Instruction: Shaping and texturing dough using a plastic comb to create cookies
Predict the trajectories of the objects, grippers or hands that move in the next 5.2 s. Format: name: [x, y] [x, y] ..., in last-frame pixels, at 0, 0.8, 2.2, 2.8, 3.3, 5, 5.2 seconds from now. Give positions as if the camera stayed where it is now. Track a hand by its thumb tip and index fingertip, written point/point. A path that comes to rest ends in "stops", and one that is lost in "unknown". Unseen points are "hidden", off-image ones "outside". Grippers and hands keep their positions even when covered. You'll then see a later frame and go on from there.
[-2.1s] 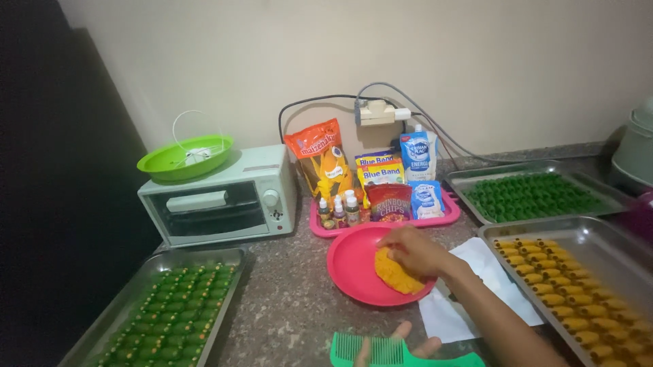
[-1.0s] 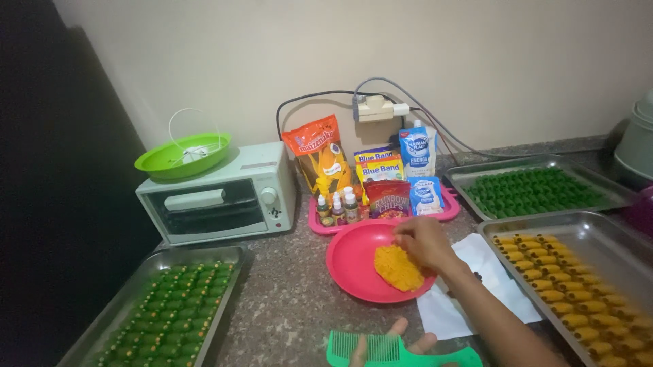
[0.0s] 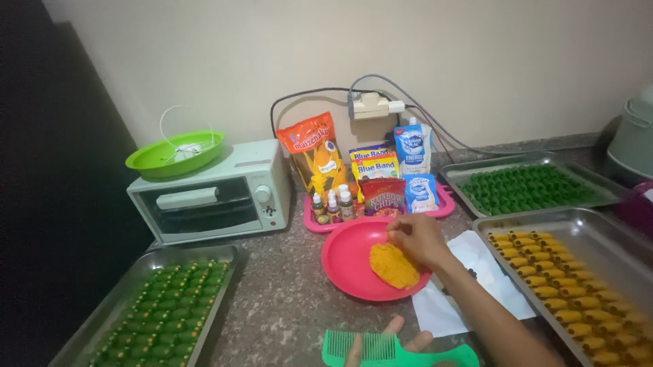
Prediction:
green plastic comb: [395, 351] [395, 355] [396, 357] [395, 353] [396, 356] [391, 352] outside
small piece of yellow dough: hidden hidden [402, 250] [394, 252] [387, 253] hidden hidden
left hand: [390, 360]/[361, 334] [359, 348]/[387, 324] [391, 362]/[355, 342] [440, 355]/[366, 333] [432, 362]/[363, 338] [345, 346]/[379, 311] outside/[355, 315]
right hand: [390, 233]/[386, 234] [386, 237]/[381, 236] [395, 247]/[389, 246] [388, 253]/[379, 250] [383, 253]/[384, 253] outside outside/[341, 304]

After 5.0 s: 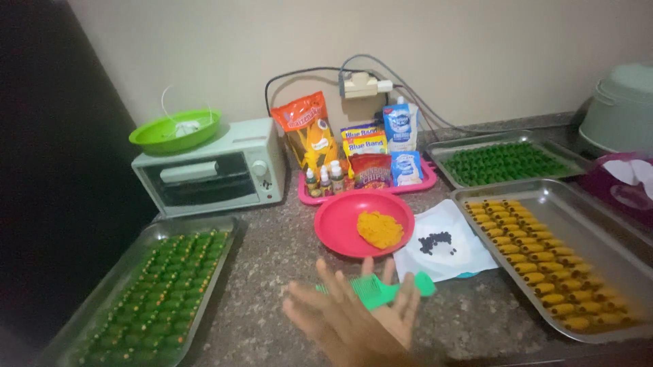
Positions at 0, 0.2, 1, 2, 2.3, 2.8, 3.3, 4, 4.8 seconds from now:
green plastic comb: [373, 292] [349, 302] [340, 307] [347, 305] [323, 300] [325, 306] [346, 301] [350, 284] [408, 304]
small piece of yellow dough: hidden hidden hidden [384, 337] [377, 343] [389, 352] [393, 332] [379, 314] [402, 307]
left hand: [334, 287]/[364, 260] [342, 297]/[341, 255] [307, 333]/[300, 278] [322, 358]/[302, 287] [320, 343]/[295, 278] [336, 317]/[295, 268] [337, 306]/[324, 262] [318, 286]/[339, 254] [386, 303]/[405, 266]
right hand: [312, 337]/[289, 296] [347, 302]/[329, 244] [352, 300]/[343, 244] [360, 263]/[357, 213] [366, 280]/[364, 236] [387, 282]/[382, 243] [355, 293]/[371, 237] [379, 319]/[376, 314] [399, 261]/[377, 247]

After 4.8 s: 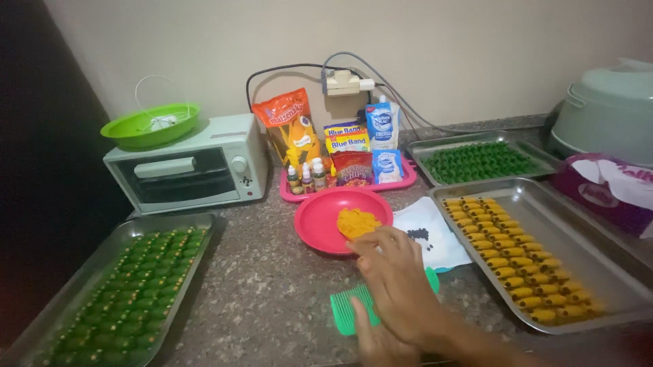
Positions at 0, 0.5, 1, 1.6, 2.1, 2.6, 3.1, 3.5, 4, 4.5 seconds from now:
green plastic comb: [375, 302] [390, 313] [357, 295] [399, 320] [366, 300] [367, 303] [367, 294] [367, 295] [369, 295] [361, 294]
small piece of yellow dough: [372, 305] [384, 301] [355, 299] [392, 308] [363, 289] [365, 292] [355, 284] stops
left hand: [354, 301]/[374, 265] [371, 299]/[400, 290] [334, 288]/[364, 263] [388, 307]/[420, 293] [343, 283]/[376, 267] [348, 284]/[377, 284] [338, 277]/[375, 268] [340, 275]/[376, 267] [342, 276]/[376, 270] [346, 277]/[374, 270]
right hand: [365, 259]/[346, 246] [379, 244]/[357, 234] [354, 302]/[347, 295] [369, 251]/[359, 251] [374, 302]/[366, 283] [373, 294]/[367, 290] [442, 226]/[433, 236] [435, 244]/[428, 248] [382, 258]/[378, 263] [352, 283]/[356, 290]

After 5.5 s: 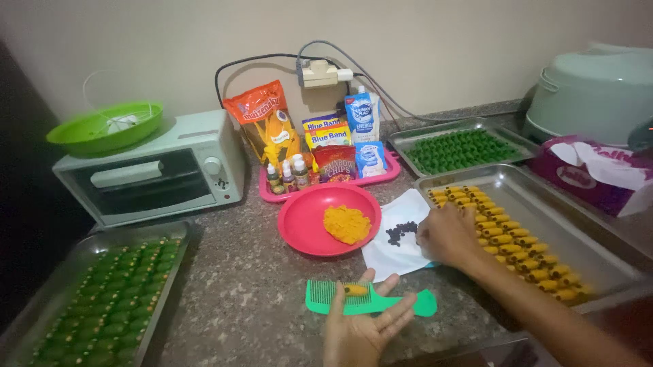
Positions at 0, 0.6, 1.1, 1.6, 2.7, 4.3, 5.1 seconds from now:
small piece of yellow dough: [355, 291] [357, 290] [358, 290] [355, 290] [354, 290] [606, 273] hidden
dark chocolate chip: hidden hidden [351, 290] hidden [346, 289] [600, 278] hidden
right hand: [429, 236]/[421, 243] [361, 267]/[370, 276] [355, 281]/[357, 287] [348, 289]/[346, 283] [356, 298]/[351, 290] [617, 274]/[596, 270] [555, 227]/[544, 219]

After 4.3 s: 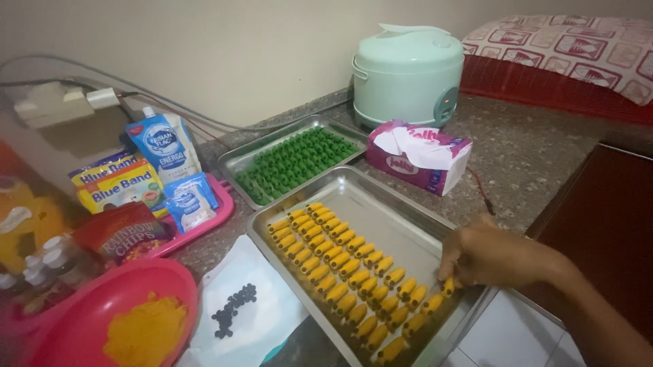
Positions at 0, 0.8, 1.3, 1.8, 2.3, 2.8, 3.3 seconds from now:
right hand: [458, 284]/[440, 285] [378, 299]/[365, 287] [155, 355]/[165, 345] outside/[149, 341] [158, 346]/[163, 333] [152, 361]/[153, 353] outside

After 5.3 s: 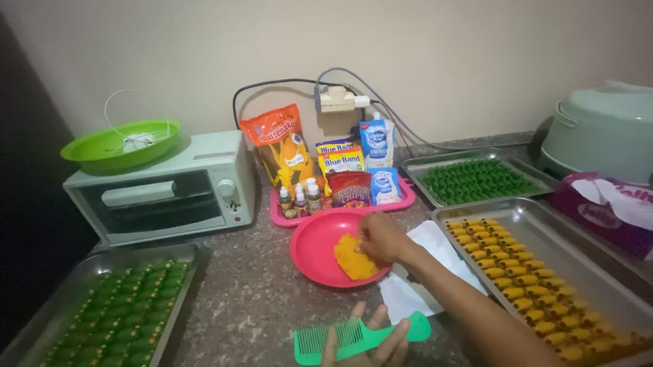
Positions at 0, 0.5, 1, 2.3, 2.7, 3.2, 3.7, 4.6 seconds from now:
green plastic comb: [361, 338] [360, 336] [359, 341] [361, 342] [359, 339] [358, 339] [352, 340] [346, 349]
left hand: [397, 346]/[406, 325] [330, 328]/[361, 307] [330, 333]/[357, 309] [331, 330]/[361, 309] [330, 330]/[359, 307] [331, 330]/[358, 307] [332, 330]/[353, 308] [332, 337]/[358, 316]
right hand: [356, 252]/[368, 246] [365, 240]/[369, 250] outside [351, 236]/[353, 240] [345, 238]/[351, 244] [355, 231]/[359, 239] outside outside

